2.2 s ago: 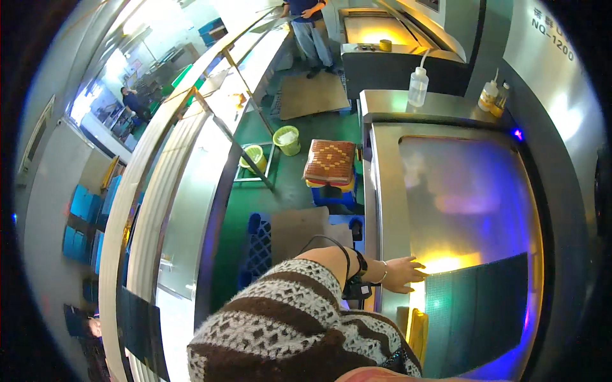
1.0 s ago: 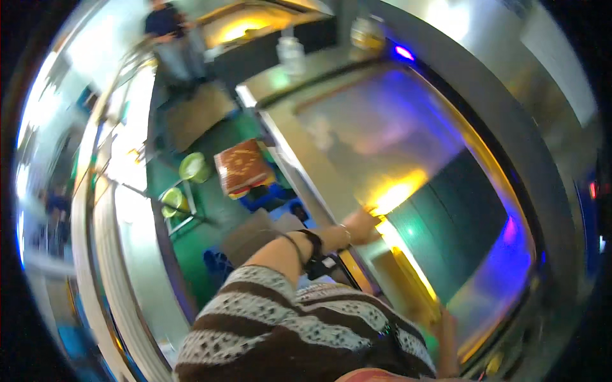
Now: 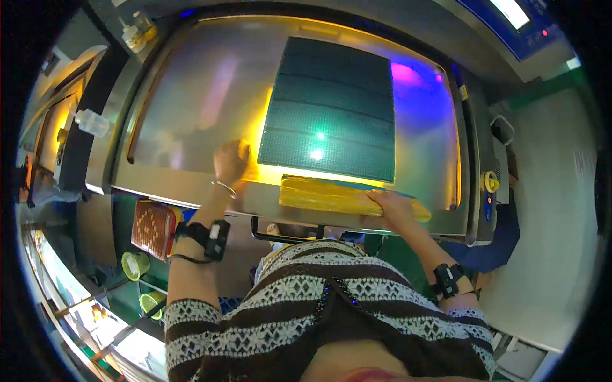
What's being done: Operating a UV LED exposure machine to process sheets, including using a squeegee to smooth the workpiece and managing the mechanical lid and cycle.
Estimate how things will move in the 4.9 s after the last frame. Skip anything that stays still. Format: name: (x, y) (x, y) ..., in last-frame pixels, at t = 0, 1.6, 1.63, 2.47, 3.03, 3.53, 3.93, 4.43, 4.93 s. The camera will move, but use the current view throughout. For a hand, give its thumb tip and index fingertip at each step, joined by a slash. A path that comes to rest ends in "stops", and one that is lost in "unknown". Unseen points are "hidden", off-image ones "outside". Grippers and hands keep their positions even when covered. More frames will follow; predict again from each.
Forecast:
yellow squeegee: (349, 199) (320, 122) (318, 104) (393, 104) (352, 120) (347, 106) (315, 149) (345, 143) (364, 120)
left hand: (247, 151)/(240, 142) (238, 124)/(222, 108) (238, 124)/(222, 108) (289, 161)/(286, 139) (243, 162)/(238, 148) (262, 171)/(255, 157) (268, 171)/(264, 158) (219, 211)/(216, 214) (239, 157)/(243, 161)
right hand: (371, 219)/(370, 194) (368, 135)/(354, 125) (366, 119)/(353, 112) (343, 167)/(333, 154) (454, 178)/(459, 180) (349, 169)/(336, 158) (328, 192)/(324, 185) (338, 189)/(339, 177) (305, 139)/(306, 129)

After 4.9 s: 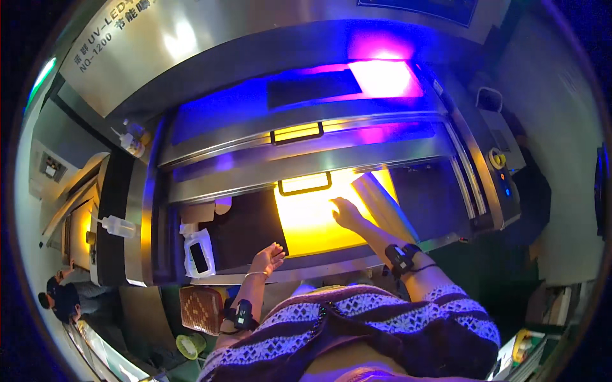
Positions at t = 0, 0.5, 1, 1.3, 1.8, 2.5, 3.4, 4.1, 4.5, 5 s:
lower steel-framed clear lid with black handle: (306, 153) (310, 152) (314, 162) (317, 165) (303, 157) (283, 48) stops
plain teal sheet: hidden (271, 157) (271, 157) (271, 157) (287, 159) (299, 160) (330, 151) (460, 254) (487, 367) (503, 357)
plain teal sheet: hidden (360, 144) (360, 144) (360, 144) (382, 151) (413, 161) hidden hidden hidden hidden
left hand: (273, 245)/(278, 246) (289, 226)/(293, 227) (303, 243)/(307, 246) (305, 252)/(310, 253) (253, 233)/(284, 213) (241, 192)/(241, 196) (301, 199)/(286, 198) (364, 178)/(363, 177) (375, 169)/(374, 169) (416, 208)/(413, 209)
right hand: (332, 212)/(331, 201) (334, 225)/(329, 218) (339, 259)/(337, 251) (343, 262)/(340, 255) (360, 222)/(357, 205) (365, 169)/(366, 165) (377, 166)/(388, 166) (434, 297)/(440, 289) (441, 381)/outside outside

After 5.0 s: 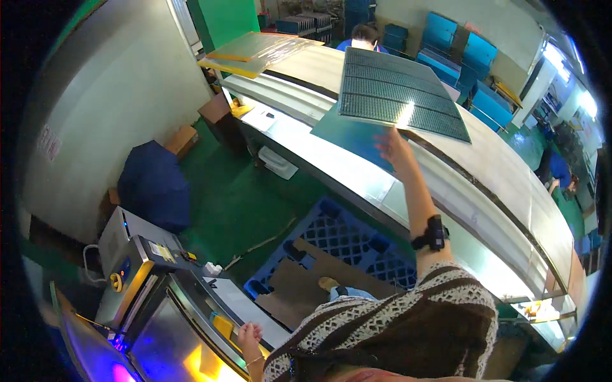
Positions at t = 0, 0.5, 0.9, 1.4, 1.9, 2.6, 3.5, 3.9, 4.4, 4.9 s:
yellow squeegee: (223, 327) (223, 327) (223, 327) hidden hidden hidden (281, 301) (286, 308) (277, 281) (272, 232)
lower steel-framed clear lid with black handle: (91, 349) (91, 349) (91, 349) (91, 349) hidden outside outside stops
dark green gridded circuit panel: (400, 93) (396, 145) (209, 257) outside outside stops
left hand: (247, 324)/(248, 324) (259, 302)/(260, 300) (252, 352)/(254, 336) outside outside outside outside outside outside (288, 378)/outside
right hand: (390, 129)/(382, 136) (427, 204)/(422, 197) (293, 258)/(277, 248) outside unknown

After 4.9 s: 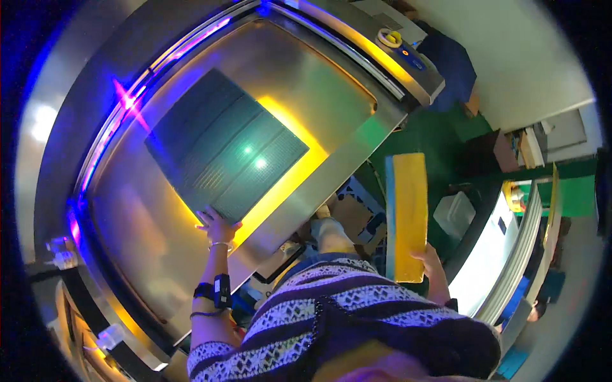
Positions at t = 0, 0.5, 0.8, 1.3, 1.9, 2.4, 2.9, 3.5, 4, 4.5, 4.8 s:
yellow squeegee: (407, 218) (283, 168) (295, 185) (298, 191) (301, 191) (301, 193) (304, 194) (217, 74) (293, 193) (174, 103) (227, 170)
left hand: (239, 227)/(207, 207) (241, 232)/(221, 220) (246, 237)/(231, 229) (247, 234)/(230, 226) (241, 231)/(203, 225) unknown
right hand: (411, 252)/(410, 240) (319, 147)/(309, 143) (321, 170)/(309, 167) (315, 186)/(300, 179) (321, 184)/(303, 178) (321, 185)/(301, 179) (320, 185)/(304, 179) (227, 64)/(214, 66) (298, 173)/(281, 177) (183, 94)/(177, 94) (242, 165)/(238, 165)

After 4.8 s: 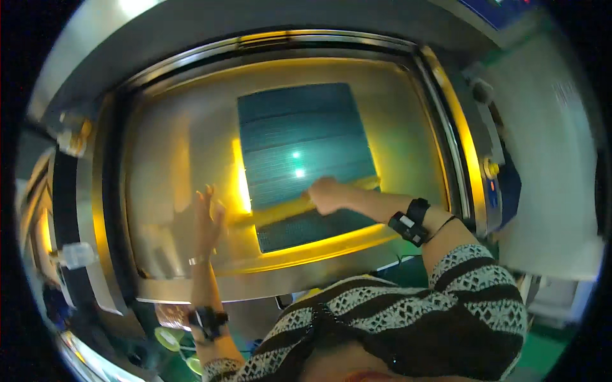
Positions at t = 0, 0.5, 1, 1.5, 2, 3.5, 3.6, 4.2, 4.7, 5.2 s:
yellow squeegee: (306, 203) (315, 235) (316, 227) (284, 237) (316, 180) (376, 202) stops
upper steel-framed clear lid with black handle: (264, 38) (264, 38) (264, 38) (264, 38) (264, 38) (235, 113) (244, 126) (218, 183) (89, 58) (508, 9)
dark green gridded circuit panel: hidden hidden hidden hidden (243, 120) (243, 120) (243, 120) (243, 120) (243, 120) (274, 118)
left hand: (228, 211)/(210, 188) (259, 252)/(251, 240) (252, 250)/(243, 237) (268, 246)/(264, 231) (226, 248)/(229, 247) (238, 225)/(243, 223) (248, 235)/(255, 232) (202, 279)/(230, 251) (162, 187)/(167, 186) (195, 186)/(196, 194)
right hand: (319, 206)/(314, 202) (445, 162)/(452, 161) (443, 166)/(449, 166) (311, 238)/(304, 231) (332, 209)/(331, 194) (279, 230)/(273, 218) (283, 236)/(280, 225) (292, 271)/(278, 255) unknown

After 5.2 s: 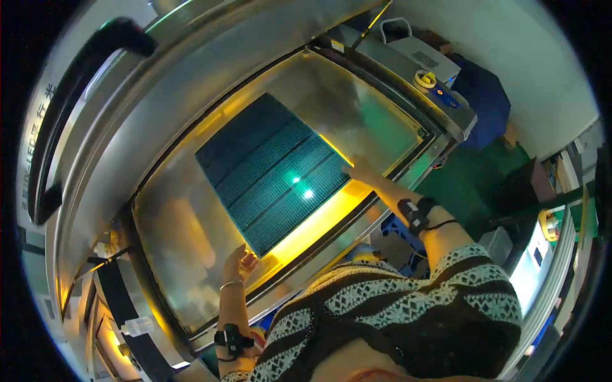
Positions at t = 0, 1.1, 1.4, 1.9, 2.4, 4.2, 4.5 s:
upper steel-framed clear lid with black handle: (167, 100) (167, 100) (167, 100) (167, 100) (167, 100) (233, 170) (247, 193)
dark green gridded circuit panel: (273, 172) (476, 239) (511, 307) (519, 311) hidden hidden hidden
dark green gridded circuit panel: hidden (556, 338) (556, 338) (556, 338) (535, 301) (134, 211) (134, 211)
left hand: (242, 244)/(245, 251) (309, 198)/(316, 199) (348, 195)/(353, 198) (374, 210)/(375, 212) (407, 192)/(410, 204) (115, 265)/(110, 258) (255, 249)/(240, 238)
right hand: (340, 166)/(349, 154) (468, 305)/(471, 297) (481, 328)/(482, 327) (521, 328)/(520, 318) (454, 354)/(463, 354) (283, 248)/(283, 226) (322, 288)/(314, 284)

